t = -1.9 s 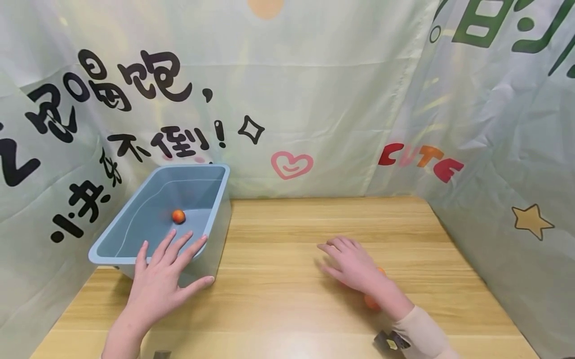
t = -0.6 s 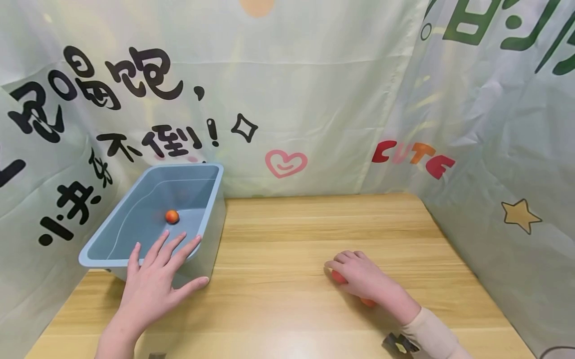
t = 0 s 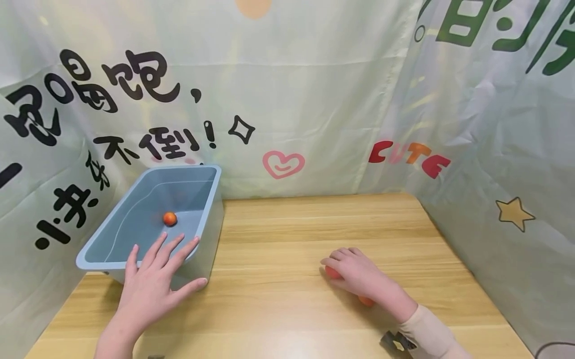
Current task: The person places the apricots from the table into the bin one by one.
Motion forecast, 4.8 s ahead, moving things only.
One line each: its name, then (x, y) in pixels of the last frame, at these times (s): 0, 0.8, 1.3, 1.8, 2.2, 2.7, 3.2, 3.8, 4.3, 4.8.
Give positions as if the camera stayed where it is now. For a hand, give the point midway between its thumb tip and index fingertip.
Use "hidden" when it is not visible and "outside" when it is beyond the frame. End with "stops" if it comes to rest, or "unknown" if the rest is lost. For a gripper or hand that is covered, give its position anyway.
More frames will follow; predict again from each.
reddish apricot: (333, 272) (319, 262) (309, 253) (296, 250) (282, 248) (264, 240) (248, 230) (228, 217) (210, 206) (197, 203)
right hand: (331, 274) (314, 264) (304, 257) (290, 254) (277, 251) (259, 244) (241, 234) (220, 221) (201, 210) (187, 206)

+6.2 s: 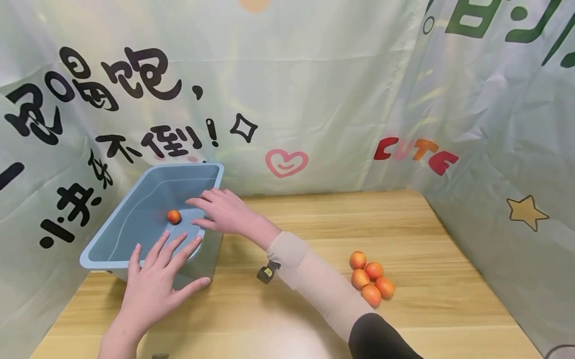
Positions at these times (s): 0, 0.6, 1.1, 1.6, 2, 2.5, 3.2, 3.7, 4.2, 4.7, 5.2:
right hand: (192, 214) (207, 218) (227, 220) (258, 223) (281, 223) (305, 229) (336, 237) (350, 243) (356, 253) stops

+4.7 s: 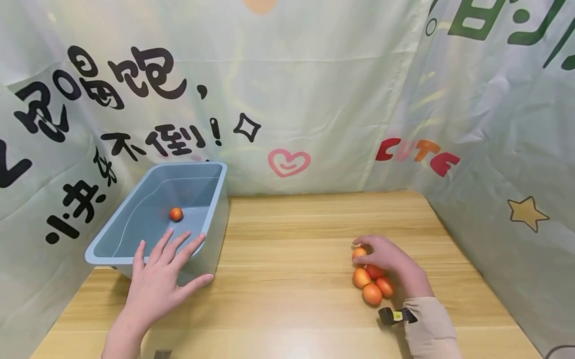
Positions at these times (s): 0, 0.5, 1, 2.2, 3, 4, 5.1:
orange apricot: (359, 255) (357, 252) (349, 242) (316, 231) (289, 226) (270, 218) (234, 212)
right hand: (359, 255) (356, 252) (346, 243) (313, 233) (286, 228) (266, 220) (228, 213)

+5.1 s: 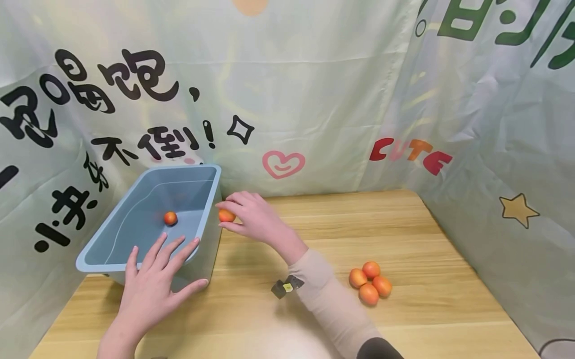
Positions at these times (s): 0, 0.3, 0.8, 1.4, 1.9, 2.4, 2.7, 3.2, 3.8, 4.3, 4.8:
orange apricot: (226, 215) (217, 209) (201, 212) (196, 211) (185, 223) (171, 236) stops
right hand: (222, 216) (211, 213) (192, 215) (189, 215) (191, 215) (202, 221) (210, 225) (228, 229) (250, 231) (265, 233) (281, 239)

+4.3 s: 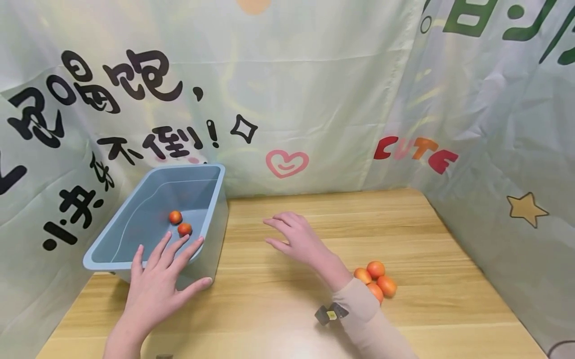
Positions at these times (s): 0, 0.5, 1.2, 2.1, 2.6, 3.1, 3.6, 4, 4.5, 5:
orange apricot: (363, 276) (363, 276) (363, 276) (363, 276) (363, 276) (360, 277) (360, 274) (357, 270) (350, 263) (340, 257)
right hand: (269, 232) (284, 238) (305, 244) (333, 251) (349, 262) (358, 273) (359, 276) (355, 272) (348, 265) (338, 260)

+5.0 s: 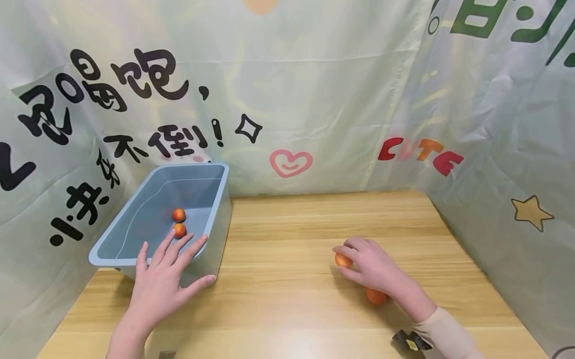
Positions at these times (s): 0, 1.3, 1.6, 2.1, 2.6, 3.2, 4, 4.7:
orange apricot: (344, 258) (303, 239) (293, 233) (275, 227) (256, 220) (234, 211) (208, 211) (201, 213)
right hand: (342, 261) (299, 242) (289, 236) (270, 228) (251, 223) (227, 214) (202, 215) (196, 216)

